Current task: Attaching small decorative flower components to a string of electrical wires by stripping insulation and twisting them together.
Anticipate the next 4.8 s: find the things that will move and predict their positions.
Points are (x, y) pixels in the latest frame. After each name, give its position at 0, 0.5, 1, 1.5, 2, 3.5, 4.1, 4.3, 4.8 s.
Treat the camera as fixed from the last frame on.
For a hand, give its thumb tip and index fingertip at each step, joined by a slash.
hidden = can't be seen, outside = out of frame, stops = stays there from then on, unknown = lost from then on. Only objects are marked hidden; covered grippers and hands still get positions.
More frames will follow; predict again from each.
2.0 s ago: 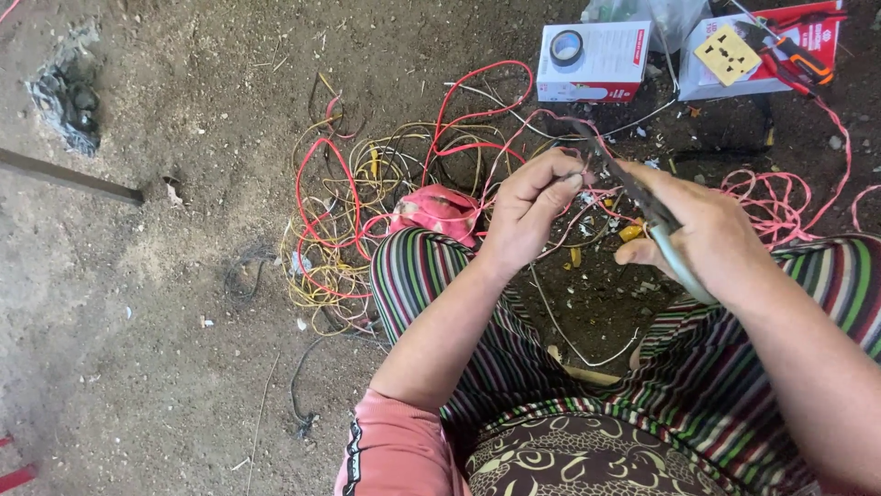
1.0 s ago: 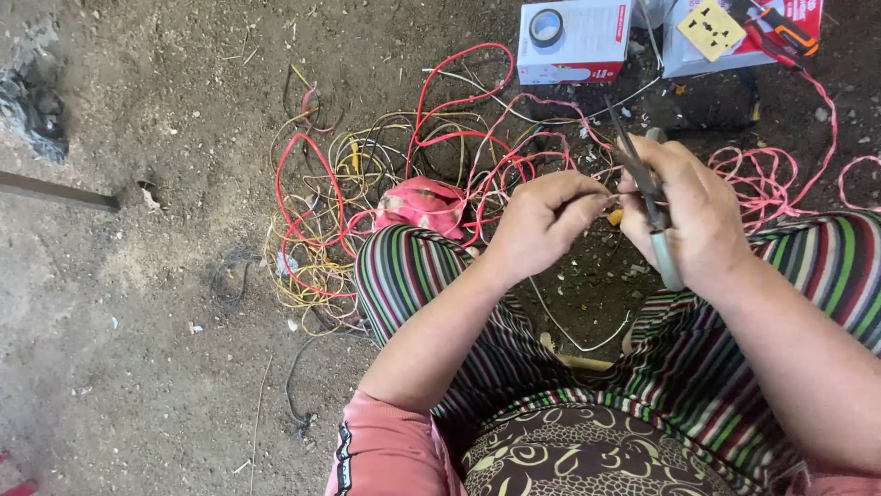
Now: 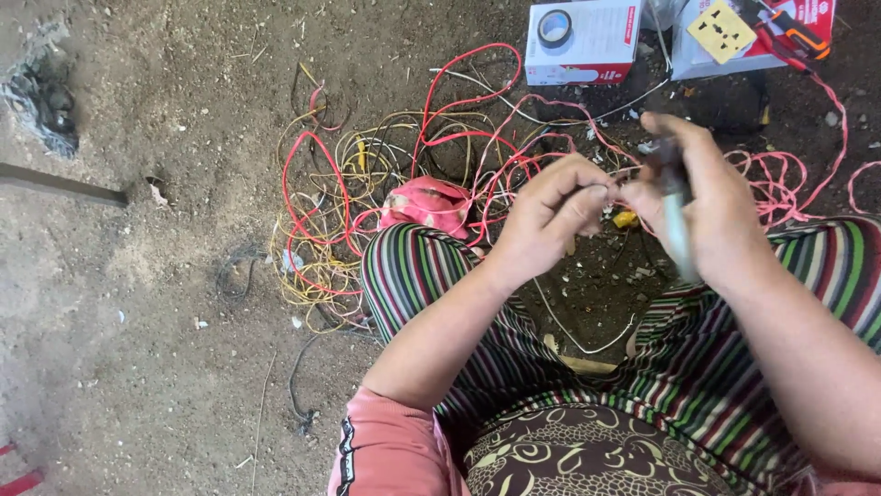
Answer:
large scissors with grey-green handles: (674, 186) (621, 181) (624, 186) (626, 193) (694, 162) (658, 187) (633, 182) stops
pink twisted electrical wire: (615, 186) (576, 176) (572, 176) (580, 169) (603, 178) (610, 185) (571, 161) stops
left hand: (600, 193)/(609, 194) (560, 186)/(572, 169) (562, 182)/(572, 171) (566, 174)/(574, 167) (582, 186)/(592, 179) (595, 195)/(601, 192) (563, 170)/(568, 160) (560, 177)/(561, 160) (570, 176)/(569, 165)
right hand: (618, 209)/(652, 117) (594, 255)/(622, 139) (594, 250)/(627, 143) (596, 241)/(622, 150) (636, 205)/(662, 126) (625, 197)/(654, 136) (610, 255)/(643, 139) (604, 252)/(639, 141) (613, 244)/(630, 147)

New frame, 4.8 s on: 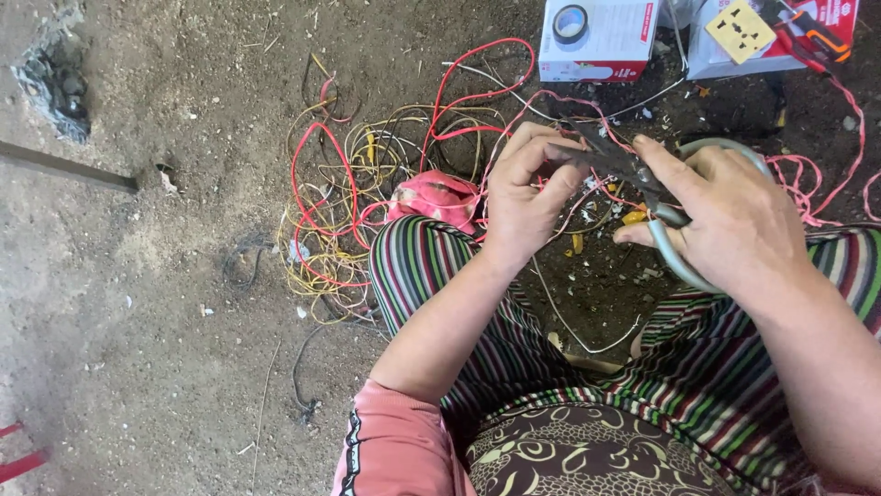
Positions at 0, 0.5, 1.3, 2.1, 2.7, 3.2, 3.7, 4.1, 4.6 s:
large scissors with grey-green handles: (646, 178) (655, 199) (639, 170) (636, 180) (634, 174) (640, 177) (641, 187) (684, 178) (708, 145)
pink twisted electrical wire: (586, 160) (589, 158) (585, 151) (584, 149) (582, 160) (588, 159) (594, 164) (610, 174) (636, 196)
left hand: (581, 170)/(581, 159) (581, 165)/(581, 161) (572, 161)/(576, 158) (572, 163)/(576, 162) (570, 167)/(584, 166) (585, 173)/(593, 166) (583, 173)/(584, 175) (591, 171)/(607, 170) (616, 200)/(630, 201)
right hand: (623, 241)/(643, 143) (627, 245)/(636, 155) (609, 237)/(651, 124) (610, 238)/(642, 138) (608, 240)/(644, 132) (602, 250)/(654, 129) (608, 242)/(652, 139) (655, 219)/(678, 107) (652, 204)/(670, 112)

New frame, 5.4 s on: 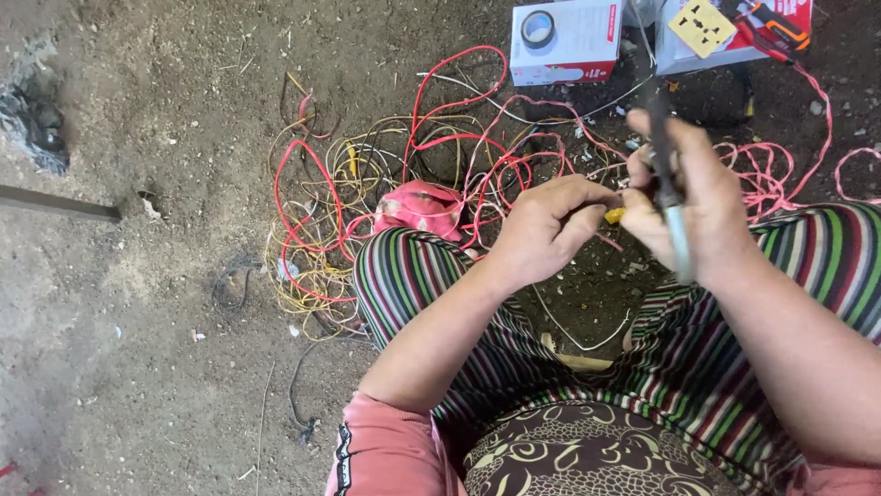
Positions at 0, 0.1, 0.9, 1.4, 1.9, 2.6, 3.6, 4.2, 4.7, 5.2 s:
large scissors with grey-green handles: (666, 172) (673, 152) (678, 141) (691, 128) (707, 121) (682, 132) (680, 131) (693, 125) (687, 129) (678, 133)
right hand: (655, 158)/(634, 122) (653, 181)/(640, 114) (642, 202)/(637, 119) (647, 193)/(646, 111) (651, 185)/(664, 103) (640, 196)/(642, 117) (639, 195)/(640, 118) (645, 188)/(655, 109) (642, 195)/(648, 114) (638, 196)/(643, 115)

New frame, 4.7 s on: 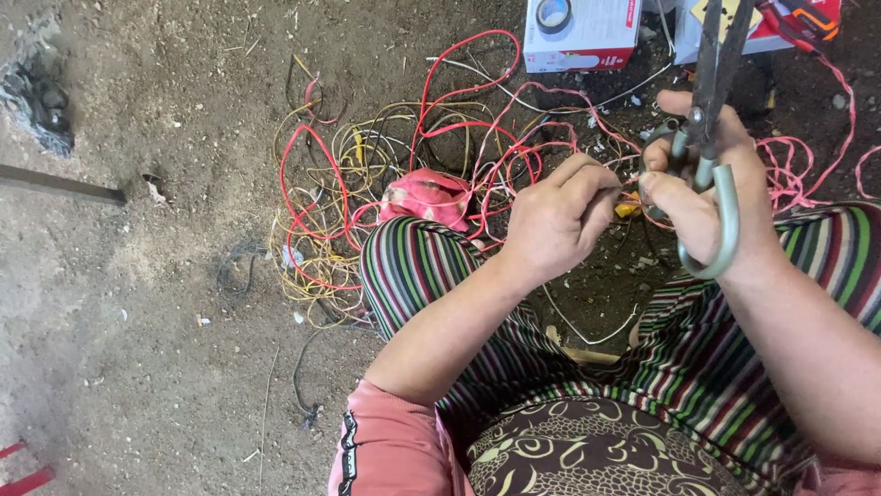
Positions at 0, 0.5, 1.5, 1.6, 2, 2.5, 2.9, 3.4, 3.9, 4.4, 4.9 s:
large scissors with grey-green handles: (702, 121) (693, 126) (614, 164) (611, 166) (612, 176) (625, 185) (623, 170) (639, 193) (616, 162) (628, 175) (619, 173)
pink twisted electrical wire: (629, 182) (628, 180) (559, 148) (556, 148) (556, 148) (559, 149) (564, 148) (567, 153) (562, 146) (570, 160) (566, 154)
left hand: (610, 195)/(611, 184) (609, 194)/(613, 183) (543, 161)/(554, 146) (544, 159)/(557, 146) (549, 160)/(549, 163) (555, 160)/(558, 152) (551, 161)/(562, 149) (554, 163)/(564, 156) (548, 164)/(561, 156) (559, 163)/(571, 154) (555, 172)/(568, 158)
right hand: (653, 190)/(661, 106) (648, 191)/(656, 107) (586, 238)/(618, 121) (586, 241)/(613, 123) (589, 239)/(614, 129) (603, 224)/(611, 134) (601, 266)/(626, 114) (611, 226)/(598, 138) (590, 243)/(616, 113) (604, 196)/(602, 121) (596, 261)/(617, 121)

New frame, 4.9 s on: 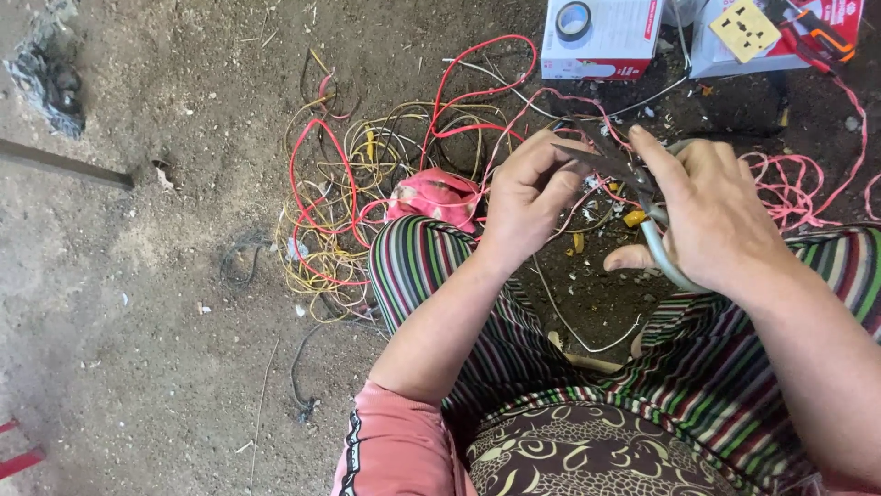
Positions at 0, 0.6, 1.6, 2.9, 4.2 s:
large scissors with grey-green handles: (637, 180) (638, 183) (637, 195) (682, 163) (709, 142)
pink twisted electrical wire: (589, 158) (590, 165) (588, 166) (633, 200) (638, 198)
left hand: (576, 175)/(591, 162) (579, 181)/(596, 163) (580, 177)/(586, 165) (614, 212)/(625, 197) (622, 206)/(630, 199)
right hand: (609, 267)/(638, 128) (605, 254)/(633, 132) (608, 251)/(635, 143) (645, 209)/(645, 123) (661, 197)/(682, 103)

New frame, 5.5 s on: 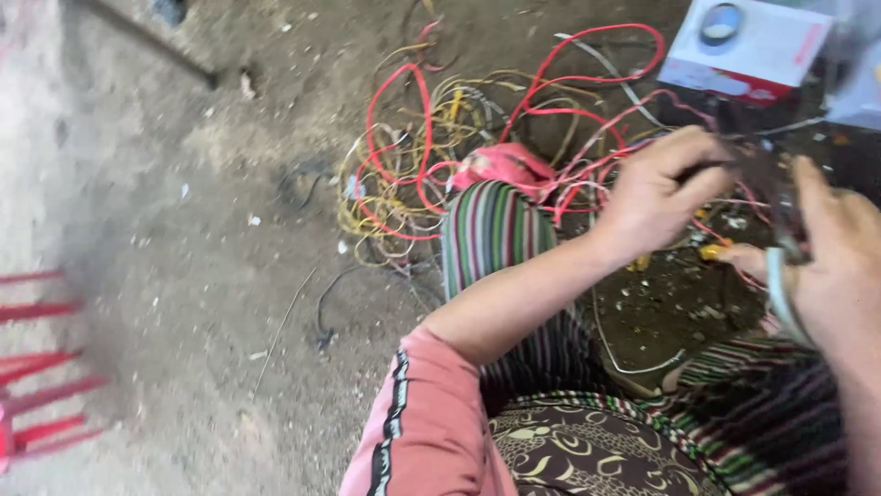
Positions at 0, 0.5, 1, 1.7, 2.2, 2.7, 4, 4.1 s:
large scissors with grey-green handles: (785, 220) (774, 223) (823, 212) (875, 176) (848, 184) outside outside (869, 172)
pink twisted electrical wire: (734, 168) (737, 169) (748, 160) (784, 210) (782, 220) (806, 213) (803, 193) (781, 200)
left hand: (726, 178)/(736, 170) (722, 179)/(733, 166) (720, 176)/(740, 162) (767, 212)/(782, 209) (756, 230)/(773, 214) (775, 226)/(790, 200) (624, 189)/(633, 112) (717, 223)/(732, 150)
right hand: (731, 263)/(807, 169) (730, 268)/(757, 182) (808, 225)/(793, 176) (808, 223)/(845, 159) (789, 234)/(815, 160) (831, 219)/(873, 153) (826, 197)/(865, 127) (800, 205)/(831, 138)

